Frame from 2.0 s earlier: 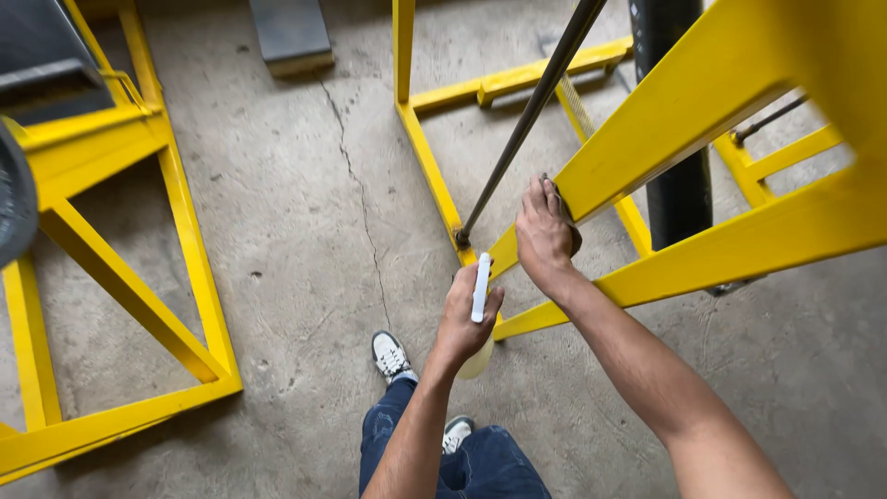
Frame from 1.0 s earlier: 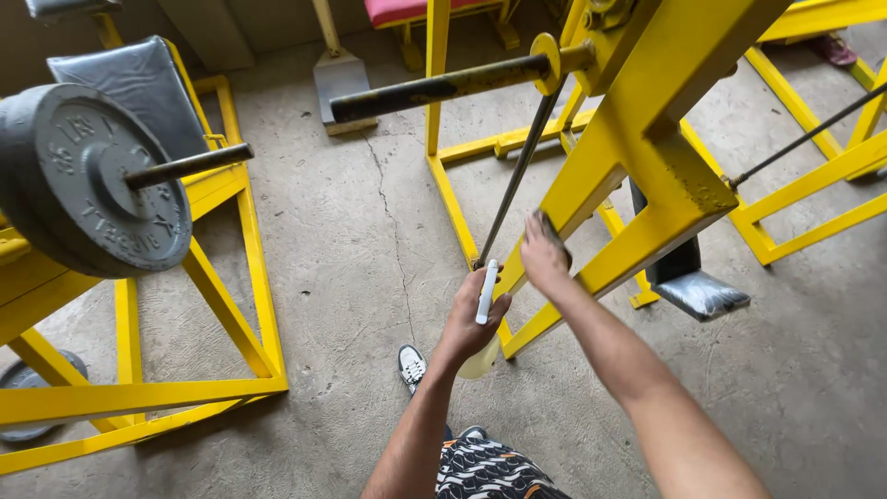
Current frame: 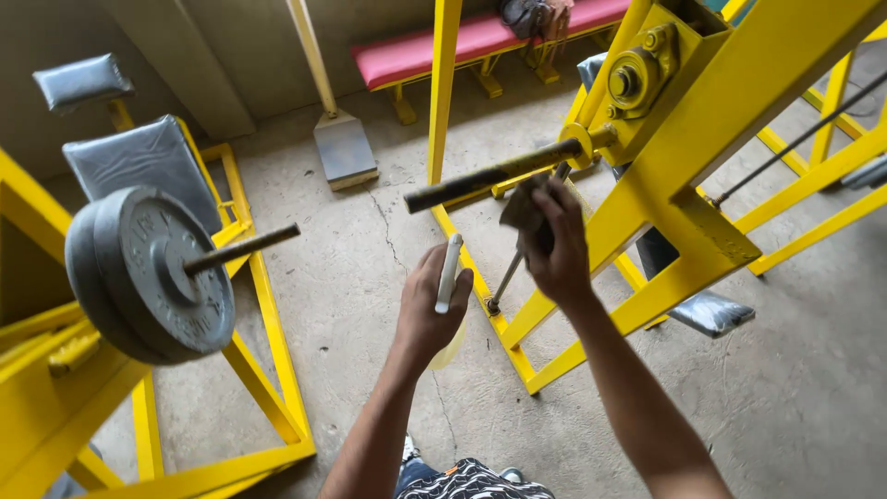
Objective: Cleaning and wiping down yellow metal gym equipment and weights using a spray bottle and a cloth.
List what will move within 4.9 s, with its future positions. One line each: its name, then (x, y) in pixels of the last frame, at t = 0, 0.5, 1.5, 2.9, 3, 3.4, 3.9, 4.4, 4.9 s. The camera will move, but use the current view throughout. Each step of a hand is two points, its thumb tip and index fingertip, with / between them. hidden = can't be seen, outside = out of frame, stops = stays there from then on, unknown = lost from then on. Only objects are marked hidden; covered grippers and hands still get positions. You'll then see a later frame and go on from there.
spray bottle with white trigger head: (448, 299) (374, 265) (387, 261) (394, 156) (400, 153) (415, 132) (411, 102) (378, 41) (355, 29)
dark gray cleaning cloth: (529, 211) (478, 167) (490, 168) (492, 202) (488, 204) (464, 144) (458, 112) (429, 44) outside
left hand: (466, 274)/(457, 247) (397, 248)/(400, 220) (404, 246)/(409, 227) (415, 154)/(430, 142) (421, 151)/(435, 139) (435, 130)/(446, 115) (435, 91)/(445, 89) (396, 24)/(400, 33) (371, 20)/(375, 12)
right hand: (523, 232)/(535, 196) (455, 150)/(482, 170) (478, 163)/(490, 153) (523, 214)/(528, 196) (519, 206)/(516, 190) (484, 135)/(490, 134) (470, 103)/(478, 102) (432, 30)/(444, 35) outside

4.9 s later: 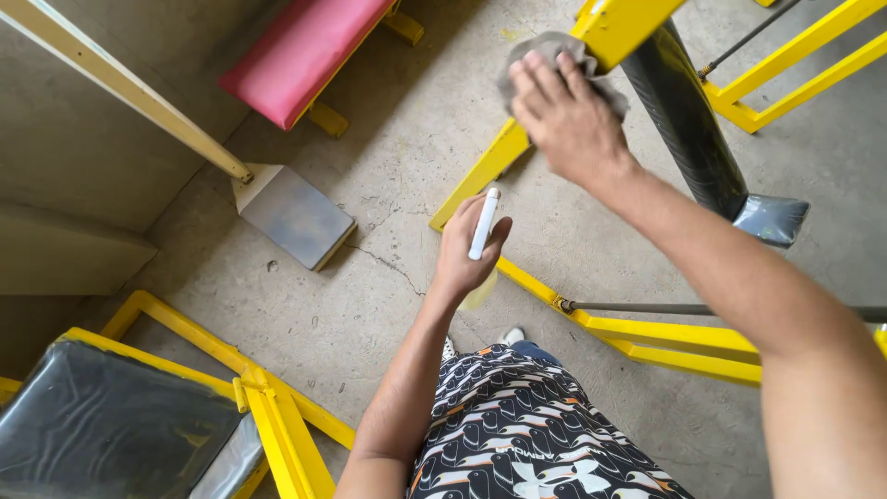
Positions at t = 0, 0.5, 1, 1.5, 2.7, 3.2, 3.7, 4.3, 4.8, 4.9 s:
spray bottle with white trigger head: (481, 247) (477, 233) (481, 220) (500, 201) (496, 233) (464, 242) (445, 240) (429, 237) (421, 239) (423, 241)
dark gray cleaning cloth: (557, 76) (540, 111) (515, 144) (497, 163) (501, 181) (487, 182) (489, 154) (454, 192) (446, 205) (447, 206)
left hand: (507, 224)/(494, 199) (501, 209)/(486, 187) (494, 195)/(477, 178) (512, 182)/(493, 167) (514, 220)/(501, 200) (482, 224)/(469, 208) (453, 226)/(440, 216) (432, 223)/(425, 222) (423, 230)/(415, 227) (425, 233)/(418, 229)
right hand: (543, 124)/(516, 96) (524, 132)/(511, 118) (505, 193)/(488, 153) (500, 174)/(485, 160) (525, 144)/(505, 141) (491, 186)/(489, 159) (476, 179)/(468, 168) (447, 200)/(442, 193) (439, 213)/(435, 206) (440, 215)/(436, 208)

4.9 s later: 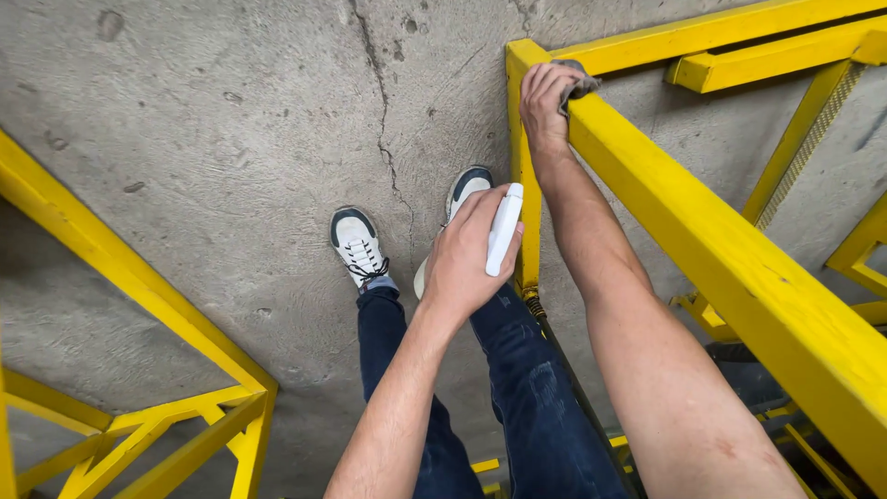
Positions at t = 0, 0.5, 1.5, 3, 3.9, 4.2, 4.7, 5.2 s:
spray bottle with white trigger head: (493, 240) (469, 279) (465, 293) (456, 332) outside outside outside outside
dark gray cleaning cloth: (577, 83) (529, 124) (512, 236) (506, 233) (265, 422) outside hidden hidden
left hand: (518, 227)/(509, 186) (491, 269)/(481, 234) (480, 290)/(477, 270) (477, 320)/(466, 303) outside outside outside unknown
right hand: (545, 81)/(557, 59) (510, 140)/(495, 113) (488, 239)/(519, 218) (502, 243)/(519, 218) (280, 439)/(240, 387) outside unknown

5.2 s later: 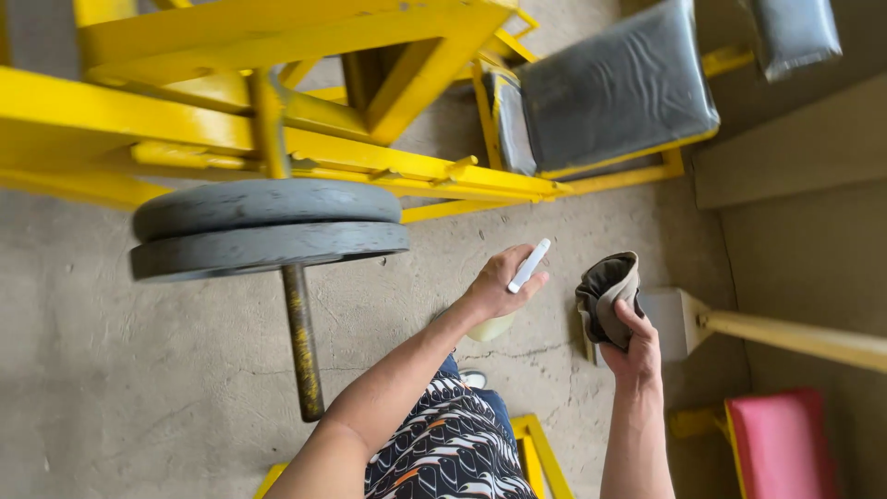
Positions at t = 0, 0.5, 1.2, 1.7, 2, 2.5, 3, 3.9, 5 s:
spray bottle with white trigger head: (516, 283) (466, 261) (399, 368) (334, 407) (289, 455) (243, 486) (241, 449) (270, 414) (184, 438)
dark gray cleaning cloth: (607, 301) (534, 226) (462, 257) (360, 313) (267, 292) (231, 314) (225, 325) (281, 263) (242, 256)
left hand: (544, 278)/(536, 263) (490, 241)/(481, 231) (386, 331)/(387, 326) (327, 371)/(323, 363) (287, 420)/(289, 401) (236, 451)/(231, 414) (235, 414)/(233, 383) (272, 388)/(263, 370) (187, 410)/(179, 385)
right hand: (624, 303)/(610, 282) (542, 230)/(529, 198) (473, 266)/(442, 232) (395, 317)/(343, 317) (303, 291)/(247, 288) (268, 310)/(228, 307) (235, 331)/(207, 311) (332, 261)/(280, 276) (276, 284)/(274, 272)

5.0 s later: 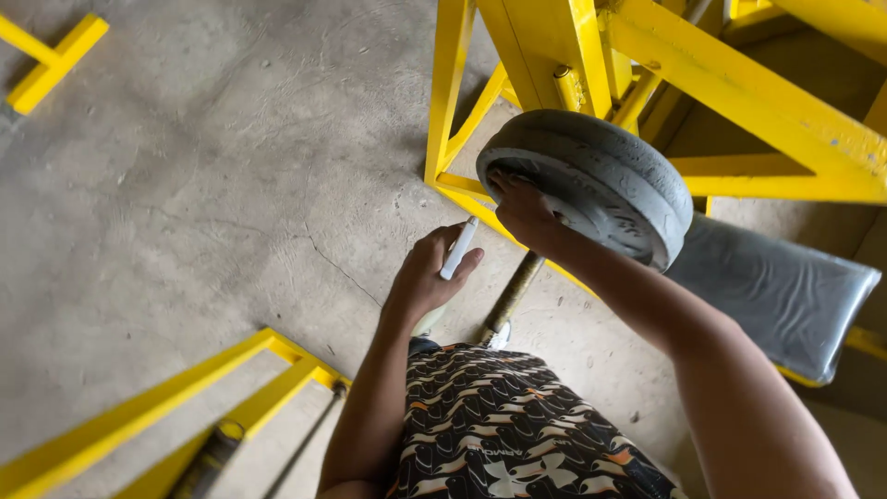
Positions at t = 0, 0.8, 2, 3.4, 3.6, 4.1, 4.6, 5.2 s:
spray bottle with white trigger head: (449, 268) (423, 229) (492, 228) (477, 268) (468, 271) (461, 281) (450, 288) (455, 309)
dark gray cleaning cloth: (509, 180) (547, 158) (651, 184) (528, 252) (546, 259) (536, 247) (522, 268) (504, 328)
left hand: (480, 253)/(471, 232) (458, 213)/(452, 190) (532, 217)/(524, 197) (514, 266)/(509, 241) (505, 266)/(501, 241) (497, 279)/(494, 257) (484, 287)/(484, 262) (484, 297)/(479, 274)
right hand: (512, 217)/(514, 208) (523, 176)/(504, 145) (607, 207)/(630, 157) (562, 247)/(543, 231) (577, 243)/(546, 225) (532, 225)/(532, 235) (520, 245)/(520, 249) (506, 314)/(498, 310)

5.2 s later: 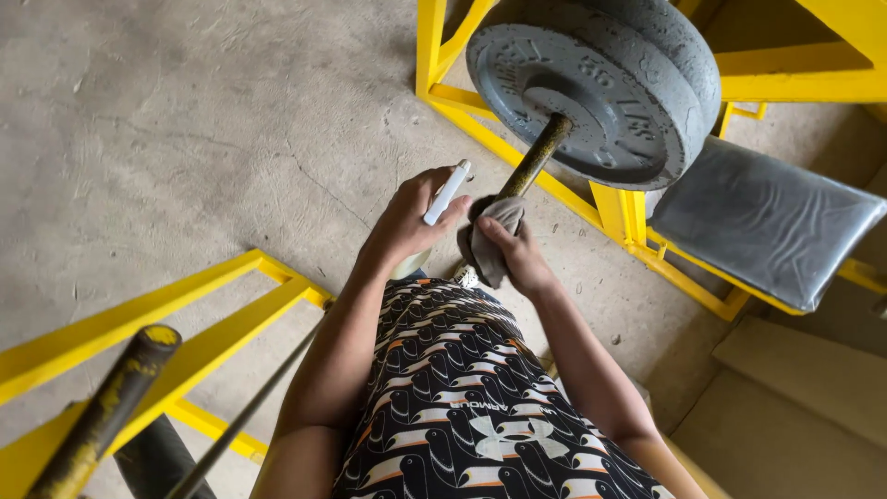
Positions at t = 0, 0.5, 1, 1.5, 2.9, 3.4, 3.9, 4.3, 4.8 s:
spray bottle with white trigger head: (435, 213) (441, 246) (441, 256) (453, 241) outside outside outside outside outside
dark gray cleaning cloth: (489, 238) (501, 190) (487, 218) (529, 158) outside outside outside outside outside
left hand: (468, 200)/(463, 175) (470, 226)/(457, 203) (469, 229)/(455, 215) (484, 217)/(470, 201) outside outside outside outside outside
right hand: (492, 222)/(484, 220) (483, 201)/(490, 189) (486, 210)/(485, 198) (517, 188)/(509, 162) outside outside outside outside outside

